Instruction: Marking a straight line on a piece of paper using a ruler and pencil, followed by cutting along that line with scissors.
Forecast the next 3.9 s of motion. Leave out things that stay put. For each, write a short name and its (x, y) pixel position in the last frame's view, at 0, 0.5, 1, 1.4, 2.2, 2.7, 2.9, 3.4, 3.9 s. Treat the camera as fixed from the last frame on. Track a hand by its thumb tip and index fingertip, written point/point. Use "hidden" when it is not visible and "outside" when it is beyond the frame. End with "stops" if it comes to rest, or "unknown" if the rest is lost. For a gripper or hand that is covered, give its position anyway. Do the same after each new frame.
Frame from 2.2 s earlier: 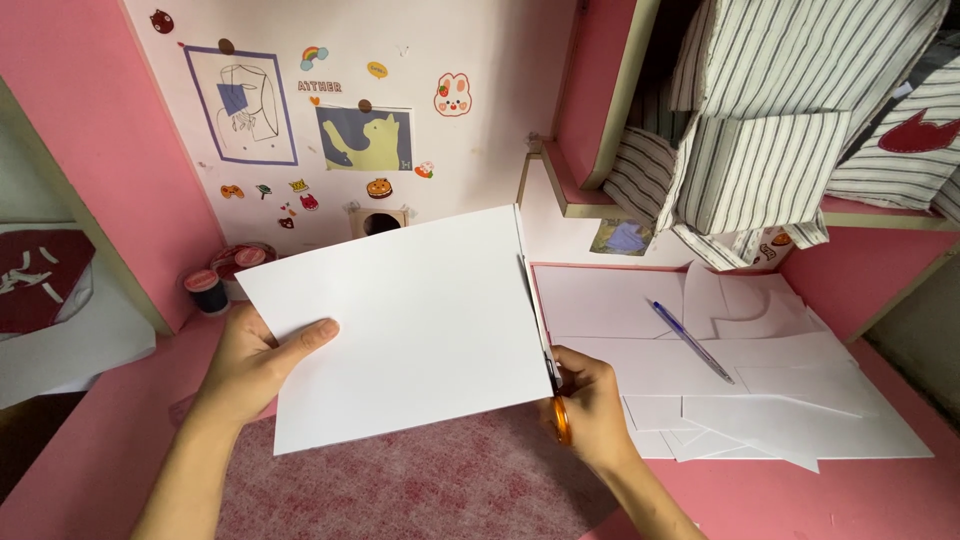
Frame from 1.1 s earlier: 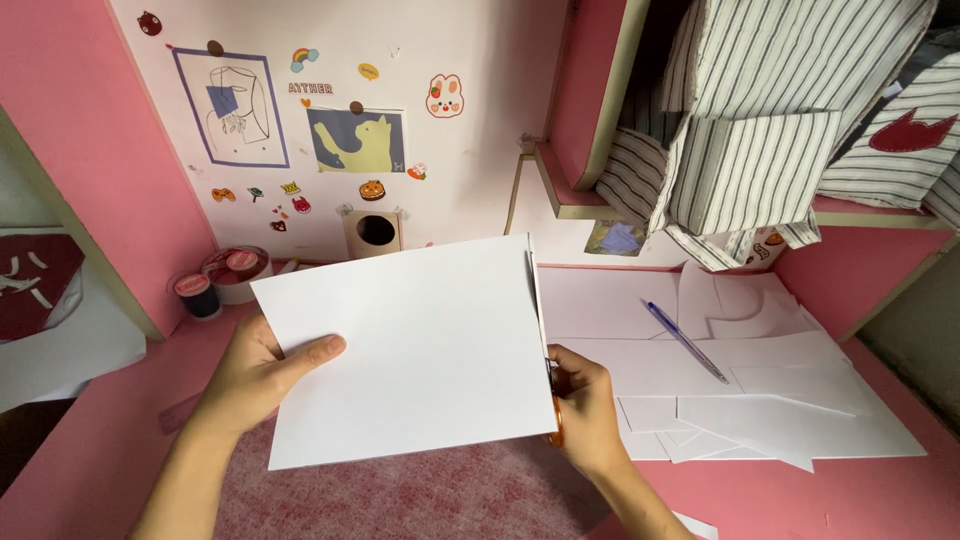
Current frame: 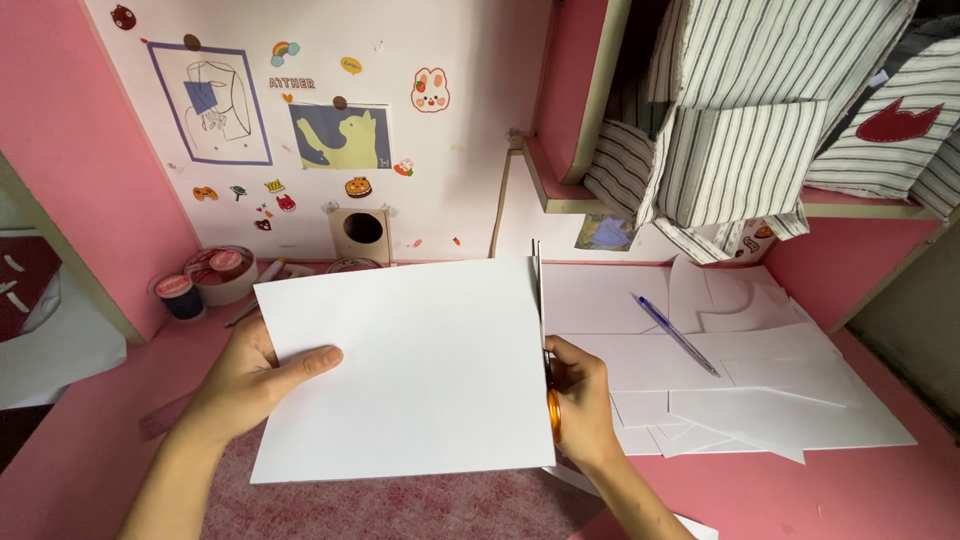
white paper sheet: (405, 372) (402, 371) (402, 366) (393, 361) (431, 470) stops
orange-handled scissors: (547, 357) (544, 356) (541, 346) (542, 340) (543, 348) (530, 344) (535, 346) (538, 359) (483, 404)
wide white paper strip: (578, 480) (572, 469) (566, 458) (561, 442) (556, 447) (531, 445) (501, 412) (417, 355) (345, 435)
thin white paper strip: hidden hidden (544, 296) (547, 301) (552, 312) (528, 332) (517, 340) (424, 297) (482, 348)
left hand: (335, 354)/(342, 321) (335, 353)/(340, 314) (333, 351)/(339, 308) (347, 350)/(334, 343) (333, 347)/(340, 361) (506, 416)/(488, 438) (456, 363)/(464, 370) (371, 325)/(363, 315) (393, 335)/(392, 306)
right hand: (518, 383)/(508, 351) (519, 384)/(508, 359) (521, 371)/(526, 380) (522, 357)/(525, 361) (517, 358)/(521, 371) (499, 364)/(502, 364) (508, 353)/(515, 373) (574, 374)/(507, 392) (463, 430)/(481, 443)

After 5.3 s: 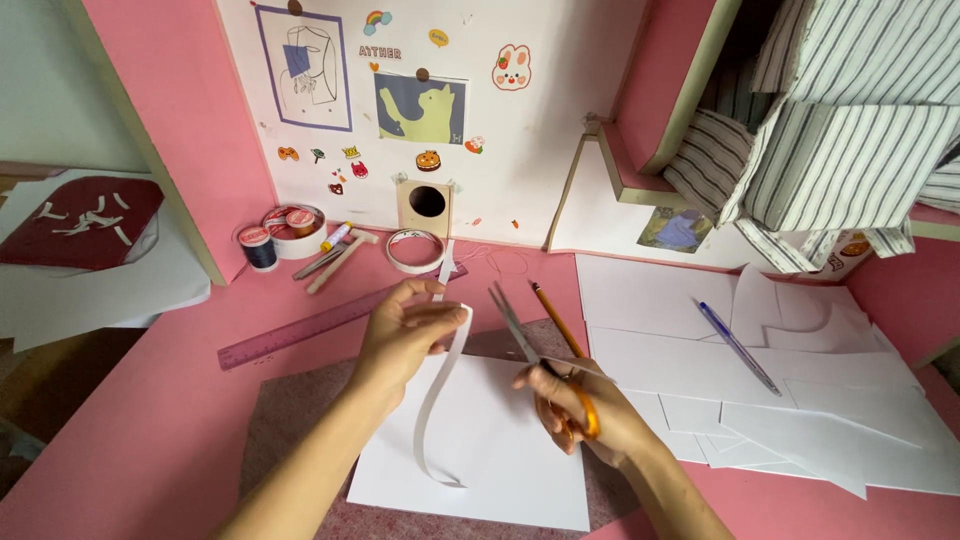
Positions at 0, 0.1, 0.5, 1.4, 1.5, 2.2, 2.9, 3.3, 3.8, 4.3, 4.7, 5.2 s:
orange-handled scissors: (540, 366) (548, 351) (564, 367) (525, 362) (519, 351) (604, 317) (631, 313) (635, 313) stops
wide white paper strip: (430, 393) (424, 383) (472, 294) (464, 280) (461, 288) (446, 304) (515, 339) (516, 345) (523, 354) (527, 338) (502, 305) (474, 268)
thin white paper strip: (578, 368) hidden hidden hidden hidden (553, 380) stops
short white paper strip: hidden hidden hidden hidden hidden (540, 305) (540, 305) (540, 305) (540, 305) (540, 305) (549, 305) (499, 266)
left hand: (463, 316)/(442, 297) (451, 298)/(428, 291) (401, 269)/(407, 250) (403, 286)/(403, 271) (415, 292)/(414, 277) (419, 279)/(421, 268) (531, 369)/(543, 324) (516, 358)/(541, 309) (520, 356)/(550, 324) (526, 338)/(538, 334) (548, 323)/(555, 305) (526, 350)/(541, 335)
right hand: (528, 372)/(516, 393) (546, 353)/(524, 385) (582, 388)/(541, 407) (516, 365)/(513, 401) (507, 358)/(507, 390) (577, 312)/(580, 343) (606, 306)/(601, 326) stops

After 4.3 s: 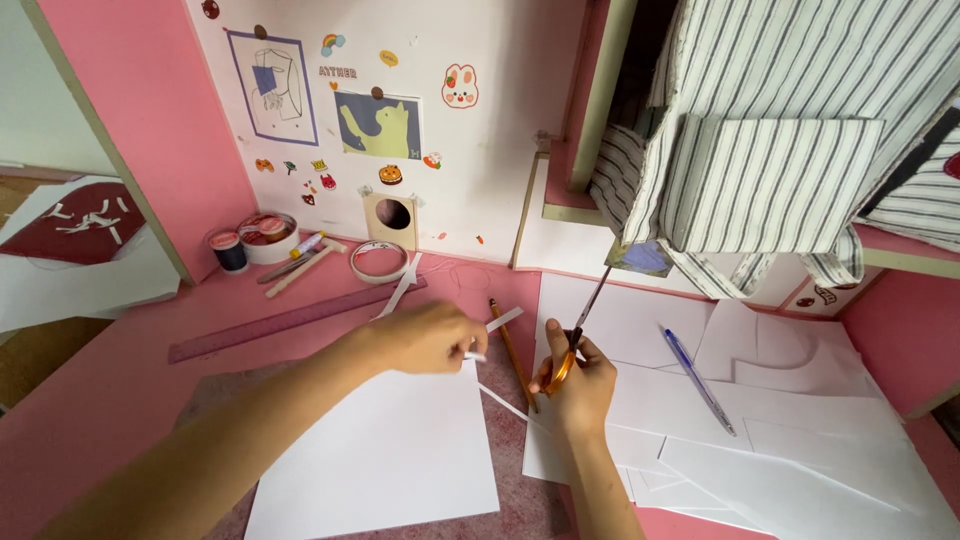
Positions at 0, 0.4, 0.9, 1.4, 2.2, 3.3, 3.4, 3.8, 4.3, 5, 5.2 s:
white paper sheet: (378, 444) (378, 444) (378, 444) (378, 444) (378, 444) (374, 454) (373, 452) (371, 443) (329, 436) (302, 444) (288, 443)
orange-handled scissors: (574, 334) (579, 334) (577, 333) (581, 336) (457, 334) (531, 336) (518, 339) (462, 339) (451, 362) (418, 398) (413, 399)
wide white paper strip: (473, 355) (453, 321) (432, 283) stops
thin white paper strip: (502, 402) (502, 402) (502, 402) (488, 383) (445, 281) (445, 291) stops
short white paper strip: (502, 320) (506, 324) (459, 282) stops
left hand: (456, 354)/(469, 351) (487, 340)/(499, 323) (452, 366)/(472, 352) (434, 357)/(455, 342) (394, 298)/(401, 290) (369, 418)/(389, 357) (374, 414)/(389, 378) (383, 375)/(387, 372) (374, 350)/(371, 360) (360, 342)/(341, 356) (360, 340)/(303, 344)
right hand: (548, 326)/(545, 345) (552, 326)/(549, 346) (550, 327)/(548, 346) (554, 323)/(550, 347) (427, 335)/(448, 363) (493, 327)/(508, 343) (474, 339)/(497, 338) (436, 381)/(440, 366) (406, 395)/(426, 360) (396, 416)/(390, 399) (381, 431)/(375, 402)

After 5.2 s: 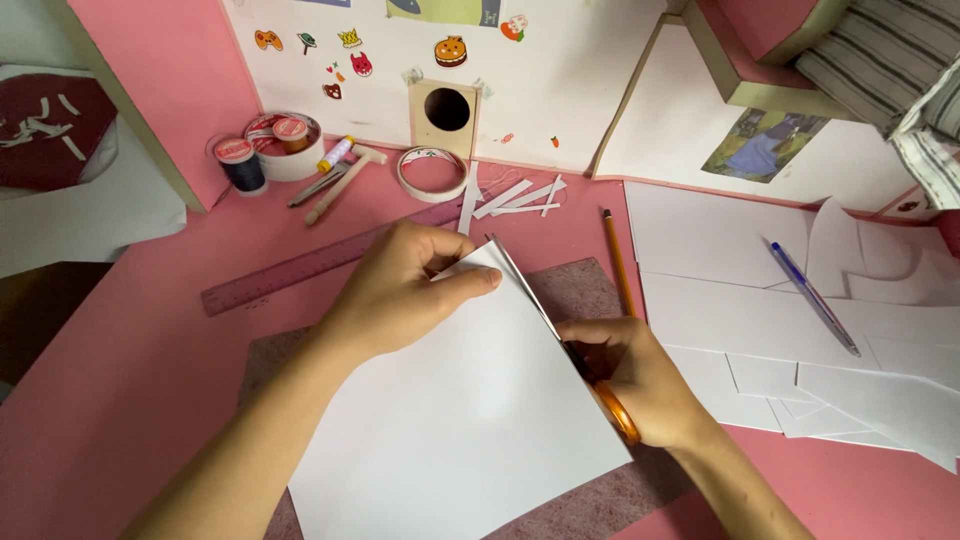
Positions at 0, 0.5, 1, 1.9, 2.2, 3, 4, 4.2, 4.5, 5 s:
white paper sheet: (456, 423) (452, 418) (446, 416) (442, 400) (450, 399) (454, 419) (454, 418) (455, 408) (451, 398) (462, 395)
orange-handled scissors: (569, 348) (565, 344) (560, 340) (591, 272) (565, 331) (544, 319) (540, 315) (540, 309) (626, 250) (612, 278)
left hand: (492, 279)/(429, 289) (488, 275)/(423, 286) (485, 274)/(419, 285) (475, 273)/(465, 290) (484, 256)/(433, 274) (496, 273)/(444, 290) (490, 258)/(438, 279) (485, 254)/(456, 277) (477, 258)/(482, 282) (495, 269)/(473, 295)
right hand: (535, 390)/(516, 353) (551, 389)/(519, 361) (548, 389)/(513, 355) (565, 264)/(574, 315) (546, 362)/(519, 348) (533, 367)/(502, 330) (527, 367)/(498, 331) (531, 343)/(515, 334) (605, 234)/(594, 282) (564, 322)/(566, 272)

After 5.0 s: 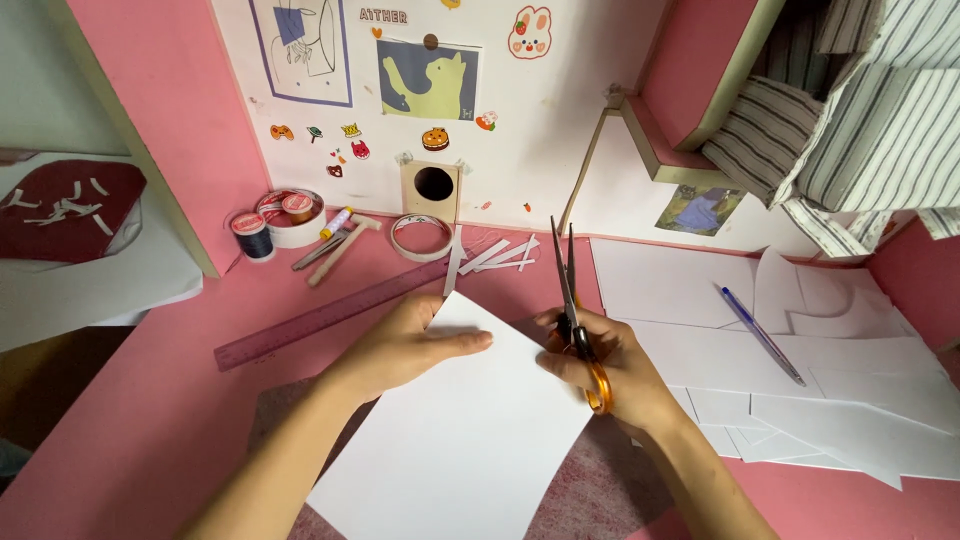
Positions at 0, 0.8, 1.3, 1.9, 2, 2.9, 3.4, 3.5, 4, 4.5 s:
white paper sheet: (450, 432) (428, 420) (423, 422) (417, 419) stops
orange-handled scissors: (574, 324) (610, 376) (607, 382) (595, 378) (592, 377) (585, 373) (589, 378) (584, 378) stops
left hand: (476, 320)/(458, 343) (439, 316)/(414, 329) (434, 315)/(408, 327) (422, 312)/(406, 320) (425, 310)/(408, 318) (421, 310)/(414, 312) (440, 311)/(373, 301) (442, 313)/(373, 302) (435, 317)/(427, 321) (437, 321)/(429, 324)
right hand: (536, 364)/(536, 321) (602, 422)/(580, 391) (598, 424)/(575, 388) (588, 425)/(567, 386) (585, 427)/(567, 394) (574, 420)/(625, 405) (577, 420)/(559, 380) (576, 425)/(551, 398) (572, 424)/(546, 396) (566, 422)/(541, 394)

